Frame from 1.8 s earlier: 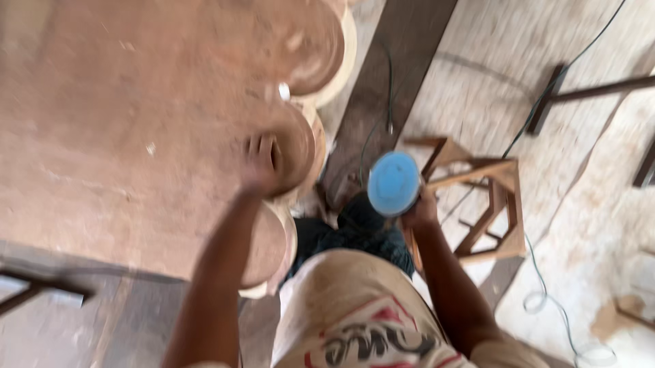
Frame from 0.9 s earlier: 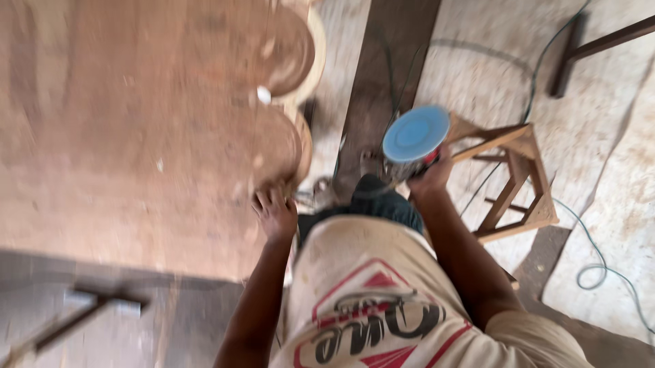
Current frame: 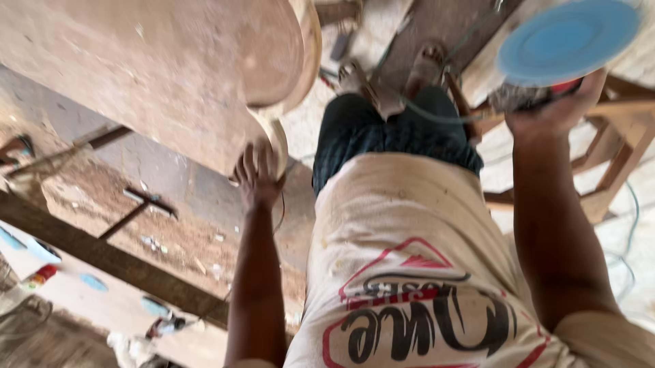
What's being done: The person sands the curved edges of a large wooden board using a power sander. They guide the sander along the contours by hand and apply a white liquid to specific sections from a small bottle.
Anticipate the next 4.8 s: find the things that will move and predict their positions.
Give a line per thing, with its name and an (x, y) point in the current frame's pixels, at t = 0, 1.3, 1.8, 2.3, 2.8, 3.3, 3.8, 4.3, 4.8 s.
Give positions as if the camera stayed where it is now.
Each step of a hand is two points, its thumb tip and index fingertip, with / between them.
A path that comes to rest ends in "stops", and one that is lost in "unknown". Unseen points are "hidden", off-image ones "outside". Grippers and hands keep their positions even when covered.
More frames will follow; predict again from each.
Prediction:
power sander with blue disc: (561, 59) (522, 64) (524, 81) (516, 96) (507, 86) (523, 83) (551, 48) (525, 51) outside
left hand: (286, 175)/(263, 144) (337, 112)/(323, 73) (328, 99)/(316, 53) (330, 86)/(316, 48) (331, 74)/(328, 36) (325, 73)/(325, 37) (343, 56)/(346, 8) outside outside
right hand: (600, 53)/(566, 33) (562, 62)/(534, 43) (563, 90)/(546, 68) (553, 107)/(542, 81) (545, 94)/(532, 74) (555, 96)/(541, 75) (603, 54)/(583, 28) (555, 69)/(542, 65) outside

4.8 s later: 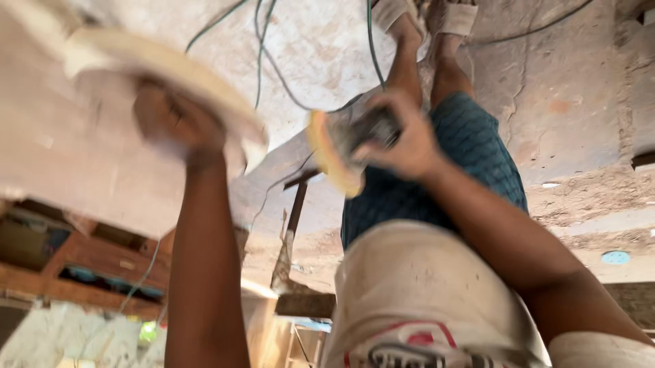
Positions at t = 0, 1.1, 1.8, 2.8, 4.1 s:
power sander with blue disc: (350, 143) (310, 122) (309, 120) (308, 105) (403, 203)
left hand: (170, 85)/(180, 95) (159, 54)/(172, 76) (160, 53)/(169, 73) (153, 46)/(167, 68) (163, 79)/(163, 82)
right hand: (358, 158)/(373, 105) (321, 143)/(333, 100) (317, 132)/(331, 95) (320, 114)/(330, 82) (405, 215)/(434, 175)

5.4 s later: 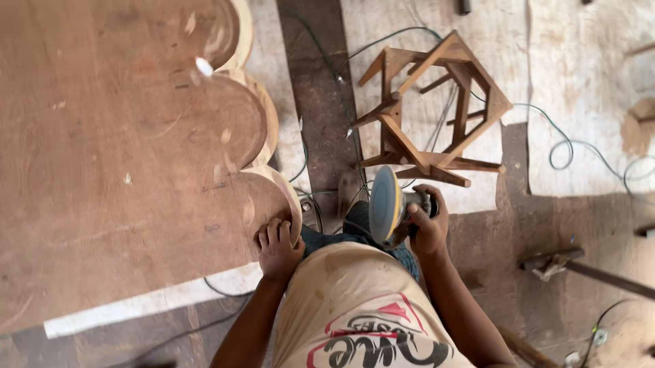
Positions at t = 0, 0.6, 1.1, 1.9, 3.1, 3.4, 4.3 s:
power sander with blue disc: (399, 206) (370, 117) (353, 119) (346, 86) (319, 149) (306, 152) (316, 145)
left hand: (297, 238)/(286, 224) (301, 240)/(291, 221) (293, 204)/(284, 187) (303, 204)/(295, 192) (282, 187)/(276, 183) (287, 200)/(282, 201) (289, 197)/(284, 190)
right hand: (413, 208)/(417, 189) (378, 107)/(378, 94) (357, 106)/(360, 97) (351, 66)/(352, 65) (321, 150)/(327, 137) (311, 161)/(320, 142) (318, 157)/(334, 141)

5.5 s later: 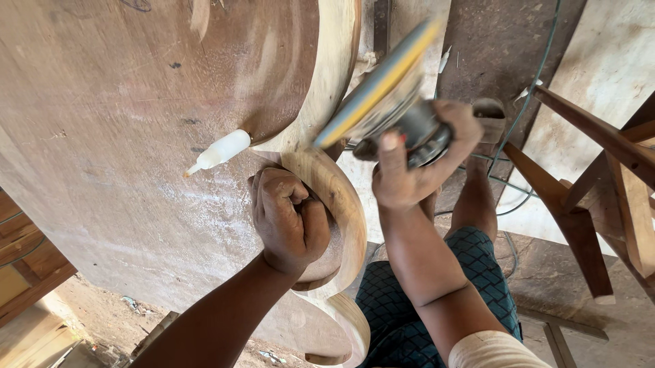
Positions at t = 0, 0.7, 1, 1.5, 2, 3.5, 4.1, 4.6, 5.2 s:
power sander with blue disc: (394, 110) (433, 56) (391, 83) (398, 77) (417, 33) (431, 52) (402, 24) outside outside
left hand: (299, 195)/(301, 194) (300, 190)/(302, 184) (297, 189)/(299, 185) (299, 188)/(302, 184) (302, 188)/(305, 183) (303, 186)/(302, 176) (299, 182)/(298, 182) (294, 180)/(296, 175) (296, 182)/(297, 170)
right hand: (395, 142)/(444, 114) (436, 78)/(478, 57) (391, 103)/(432, 83) (400, 106)/(444, 78) (426, 47)/(466, 16) (444, 83)/(479, 61) (423, 30)/outside outside outside

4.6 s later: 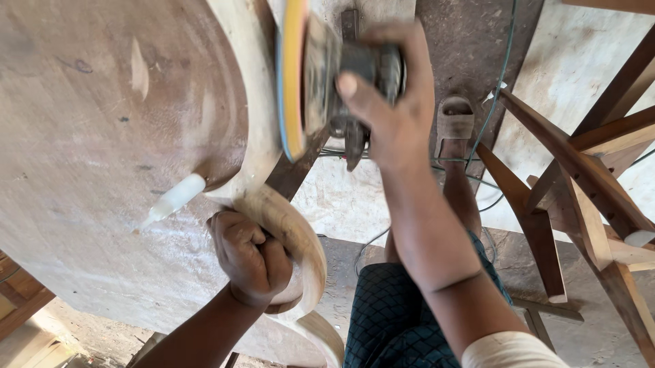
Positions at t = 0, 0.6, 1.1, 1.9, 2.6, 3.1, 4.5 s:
power sander with blue disc: (336, 80) (320, 44) (324, 93) (329, 58) (295, 159) (301, 166) (347, 61)
left hand: (261, 236)/(261, 235) (264, 236)/(263, 228) (263, 238)/(262, 234) (258, 233)/(257, 232) (253, 236)/(246, 236) (253, 243)/(240, 239) (245, 225)/(245, 220)
right hand: (349, 89)/(377, 41) (330, 58)/(353, 17) (334, 108)/(352, 65) (338, 85)/(378, 54) (305, 167)/(338, 152) (299, 164)/(336, 151) (355, 75)/(398, 66)

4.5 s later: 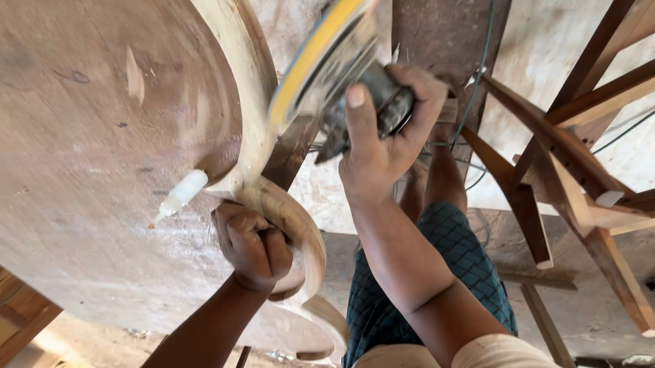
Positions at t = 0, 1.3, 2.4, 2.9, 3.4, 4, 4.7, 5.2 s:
power sander with blue disc: (345, 82) (303, 129) (313, 58) (311, 90) (301, 42) (358, 42) (374, 79) (362, 5)
left hand: (262, 227)/(262, 222) (265, 227)/(263, 219) (266, 230)/(263, 222) (263, 237)/(259, 227) (265, 239)/(260, 232) (304, 221)/(292, 214) (310, 203)/(297, 200) (314, 215)/(299, 207)
right hand: (353, 94)/(387, 82) (317, 142)/(350, 114) (316, 62)/(339, 22) (317, 103)/(332, 77) (320, 44)/(330, 31) (370, 30)/(389, 1) (379, 67)/(407, 26) outside

